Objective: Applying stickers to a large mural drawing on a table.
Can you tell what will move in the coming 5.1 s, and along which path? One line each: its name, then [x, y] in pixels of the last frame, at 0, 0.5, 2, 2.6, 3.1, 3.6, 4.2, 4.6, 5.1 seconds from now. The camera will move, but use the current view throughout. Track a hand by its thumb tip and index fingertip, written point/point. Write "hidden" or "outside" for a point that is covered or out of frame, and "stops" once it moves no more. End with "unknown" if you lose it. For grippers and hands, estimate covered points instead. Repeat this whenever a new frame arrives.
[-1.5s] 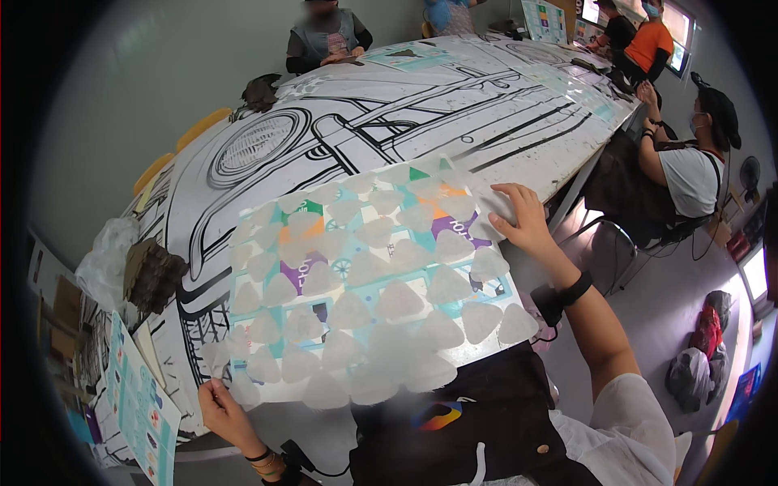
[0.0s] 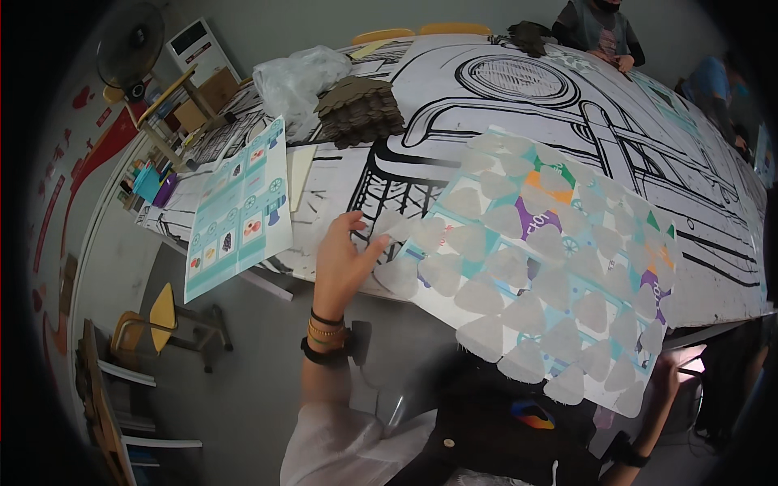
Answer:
colorful printed sheet covered with translucent stickers: [543, 261] [544, 265] [544, 199] [547, 203] [567, 215] [585, 188] stops
small translucent petal-shaped sticker: [393, 227] [321, 208] [311, 214] [311, 214] [311, 214] hidden hidden hidden hidden
left hand: [380, 237]/[355, 216] [318, 211]/[302, 206] [388, 274]/[368, 256] [387, 268]/[370, 250] [372, 266]/[365, 250] [370, 271]/[368, 260] [382, 258]/[376, 250] [373, 269]/[374, 260] [373, 272]/[374, 257]
right hand: [668, 365]/[660, 357] [652, 399]/[636, 392] [673, 276]/[662, 258] [664, 284]/[669, 258] [670, 293]/[677, 264] [649, 308]/[648, 301] [632, 304]/[631, 294] stops

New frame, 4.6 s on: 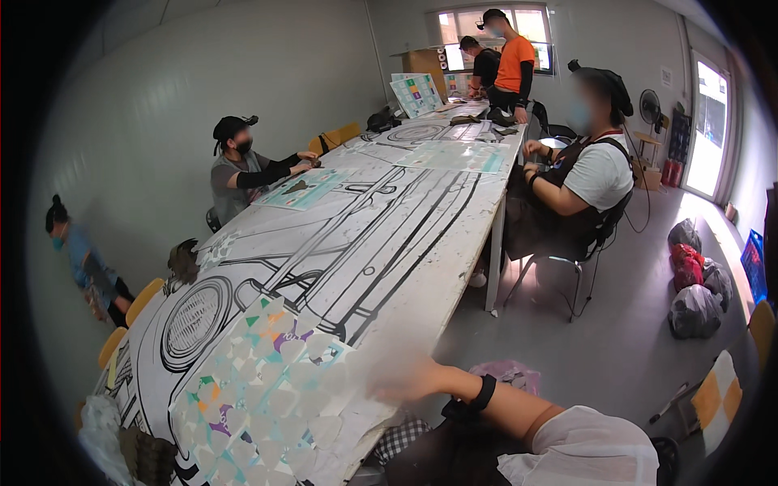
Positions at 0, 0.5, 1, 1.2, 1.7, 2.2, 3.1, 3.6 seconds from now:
right hand: [380, 394]/[373, 389] [381, 391]/[375, 387] [382, 392]/[376, 388] [381, 391]/[375, 387] [383, 391]/[376, 388] [385, 390]/[377, 389] [385, 389]/[383, 389] [383, 389]/[391, 388]

